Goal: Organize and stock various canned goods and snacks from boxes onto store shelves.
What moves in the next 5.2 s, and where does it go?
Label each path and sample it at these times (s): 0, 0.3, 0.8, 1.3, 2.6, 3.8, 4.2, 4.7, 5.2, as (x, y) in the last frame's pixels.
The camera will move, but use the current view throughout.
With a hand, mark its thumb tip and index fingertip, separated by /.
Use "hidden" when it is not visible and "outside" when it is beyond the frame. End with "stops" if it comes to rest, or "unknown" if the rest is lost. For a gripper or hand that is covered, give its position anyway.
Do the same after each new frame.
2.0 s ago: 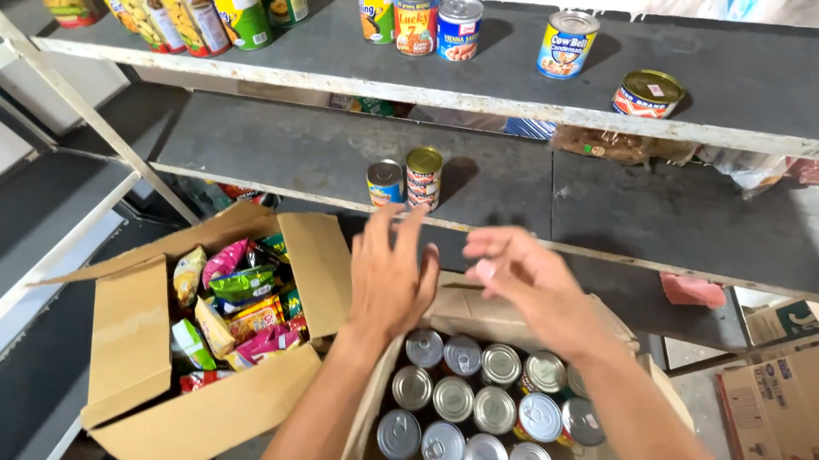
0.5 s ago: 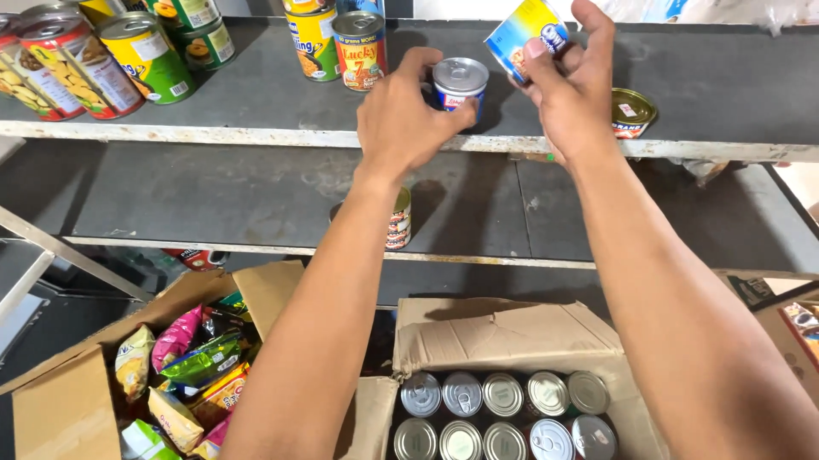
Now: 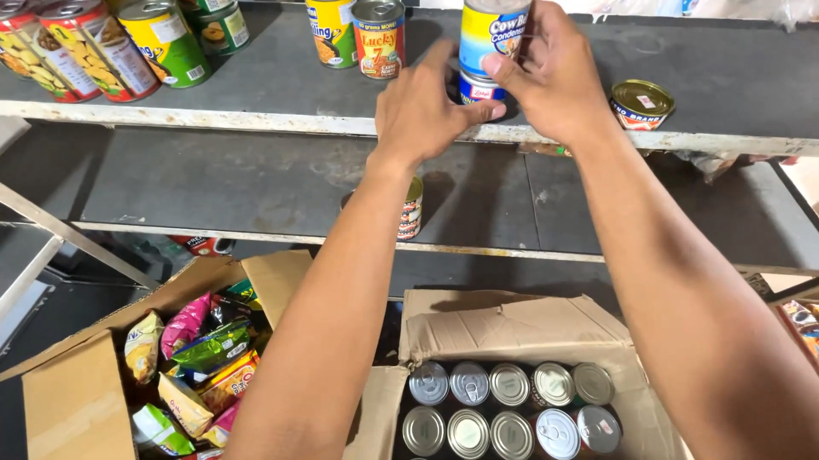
Cow Bell condensed milk can, yellow and blue: (494, 36) (490, 39) (489, 51) (490, 46) (486, 83) (488, 98) (493, 83) hidden hidden
blue Vienna sausage can: (480, 89) (475, 87) (474, 92) (477, 91) (484, 20) (497, 34) (508, 24) (602, 208) (631, 434)
left hand: (505, 111)/(460, 68) (502, 108)/(461, 63) (497, 109)/(461, 53) (498, 112)/(460, 65) (505, 32)/outside (488, 67)/(478, 42) (515, 66)/(498, 53) (678, 276)/(631, 198) outside/(612, 410)
right hand: (487, 64)/(508, 12) (488, 68)/(510, 18) (484, 82)/(504, 34) (483, 79)/(494, 39) (475, 113)/(493, 67) (489, 89)/(496, 46) (499, 83)/(505, 42) (606, 274)/(612, 210) outside/(612, 379)

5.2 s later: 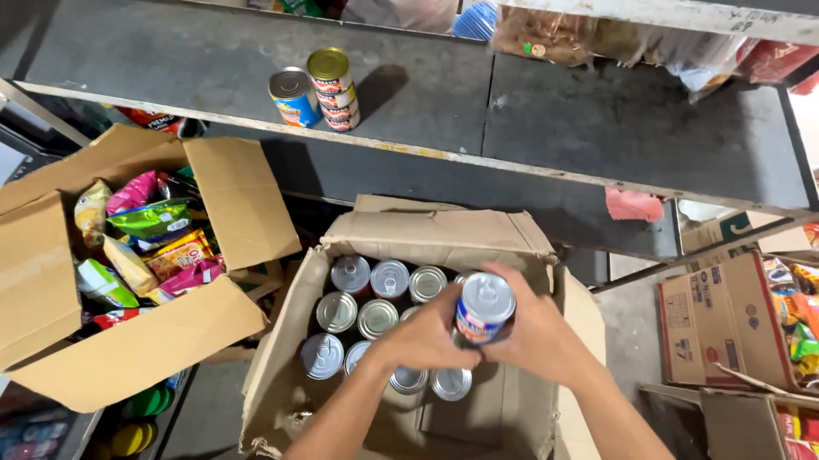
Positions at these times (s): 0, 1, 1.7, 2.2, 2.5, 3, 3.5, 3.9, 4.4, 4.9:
Cow Bell condensed milk can, yellow and blue: hidden (394, 188) outside outside stops
blue Vienna sausage can: (484, 308) (423, 141) outside stops
left hand: (479, 358)/(481, 291) (407, 217)/(371, 166) (333, 49)/(306, 15) outside outside outside outside outside outside outside
right hand: (474, 348)/(482, 261) (392, 211)/(428, 99) outside outside outside outside outside outside outside outside

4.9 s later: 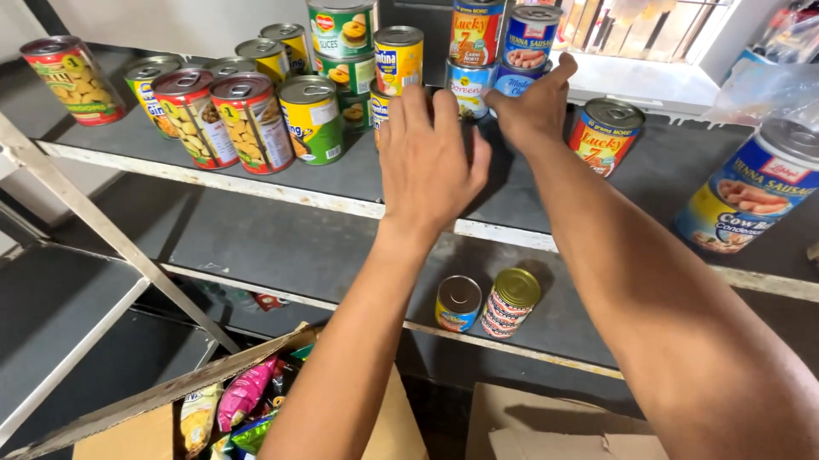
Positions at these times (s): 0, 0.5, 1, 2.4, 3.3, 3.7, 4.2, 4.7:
blue Vienna sausage can: (530, 40) (521, 50) (531, 108) outside stops
light blue and purple Winter Cow can: (516, 87) (503, 100) (510, 169) (527, 148) (540, 145) (535, 152) stops
red Lucky 7 can: (476, 33) (476, 33) (476, 33) hidden (484, 37) (500, 59) (641, 48) (649, 73)
left hand: (477, 132)/(447, 101) (485, 126)/(452, 129) (541, 153)/(482, 75) (548, 13)/(526, 12) (509, 84)/(455, 45) (523, 95)/(464, 68) (630, 94)/(609, 44) (630, 117)/(611, 71)
right hand: (485, 94)/(571, 53) (483, 109)/(543, 72) (490, 192)/(538, 144) (501, 172)/(569, 129) (512, 165)/(592, 138) (504, 172)/(588, 135) (500, 177)/(586, 144) (507, 172)/(584, 144)

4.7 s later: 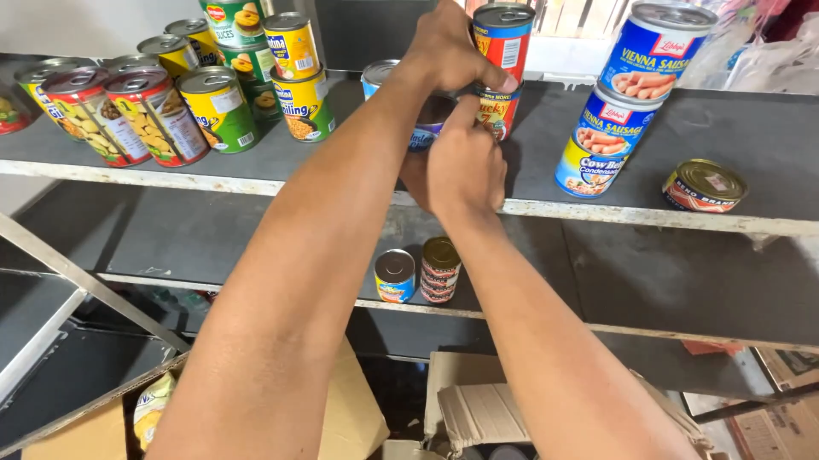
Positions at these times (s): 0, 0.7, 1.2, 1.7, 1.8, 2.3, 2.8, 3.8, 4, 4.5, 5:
light blue and purple Winter Cow can: (429, 130) (421, 127) (429, 126) (528, 289) (558, 354) outside outside outside outside outside hidden
white and light blue Jersey milk can: (377, 80) (391, 81) (401, 81) (364, 243) (377, 352) outside outside outside outside outside outside
left hand: (506, 88)/(489, 48) (491, 30)/(448, 25) (410, 99)/(387, 47) (374, 237)/(324, 184) (332, 316)/(349, 272) outside outside outside outside outside outside
right hand: (401, 145)/(464, 114) (392, 149)/(461, 111) (399, 143)/(461, 89) (522, 309)/(540, 249) (564, 387)/(564, 302) outside outside outside outside outside outside

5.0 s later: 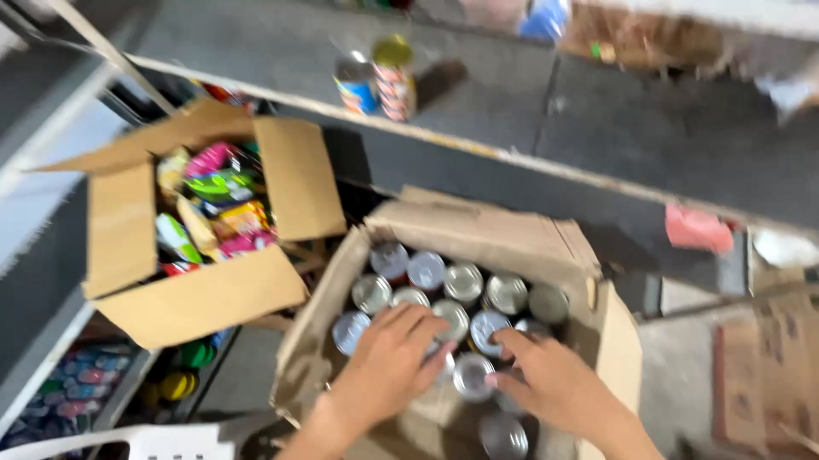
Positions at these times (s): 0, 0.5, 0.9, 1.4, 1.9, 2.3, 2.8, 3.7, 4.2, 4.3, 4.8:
yellow and green Giniling can: outside outside outside outside outside outside outside outside outside outside (188, 271)
yellow and green Giniling can: outside outside outside outside outside outside outside outside outside outside (142, 236)
left hand: (447, 355)/(444, 333) (360, 326)/(359, 242) (30, 187)/(0, 142) (53, 127)/(34, 72) outside outside outside outside outside outside (129, 276)/(154, 203)
right hand: (494, 380)/(492, 338) (354, 201)/(269, 215) (110, 191)/(122, 181) (40, 134)/(64, 116) outside outside outside outside outside outside (181, 275)/(252, 218)

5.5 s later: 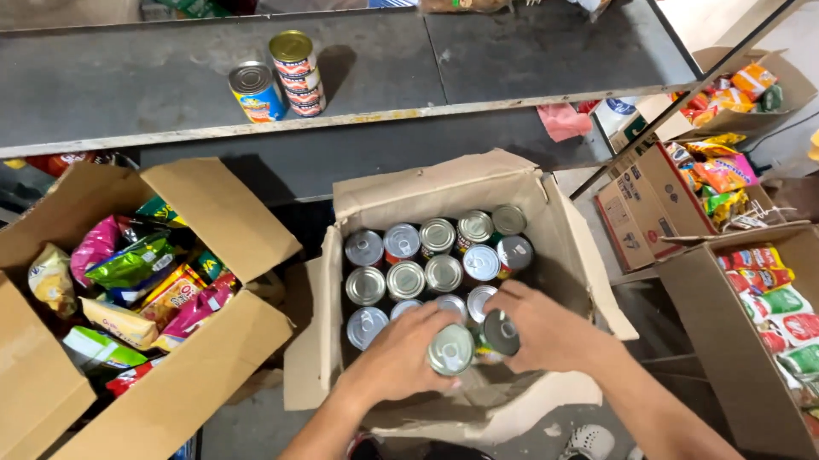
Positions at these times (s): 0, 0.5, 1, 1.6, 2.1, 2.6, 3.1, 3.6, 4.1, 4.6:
left hand: (456, 389)/(458, 321) (445, 382)/(451, 335) (443, 372)/(449, 333) (445, 388)/(418, 348) (454, 376)/(427, 350) (465, 374)/(436, 330) (451, 388)/(431, 367) (437, 298)/(424, 277) (235, 225)/(195, 159) outside
right hand: (509, 363)/(485, 311) (515, 355)/(484, 329) (492, 343)/(477, 331) (515, 324)/(501, 303) (525, 348)/(527, 313) (519, 351)/(524, 316) (524, 354)/(530, 321) (453, 307)/(455, 290) (250, 143)/(147, 206) outside

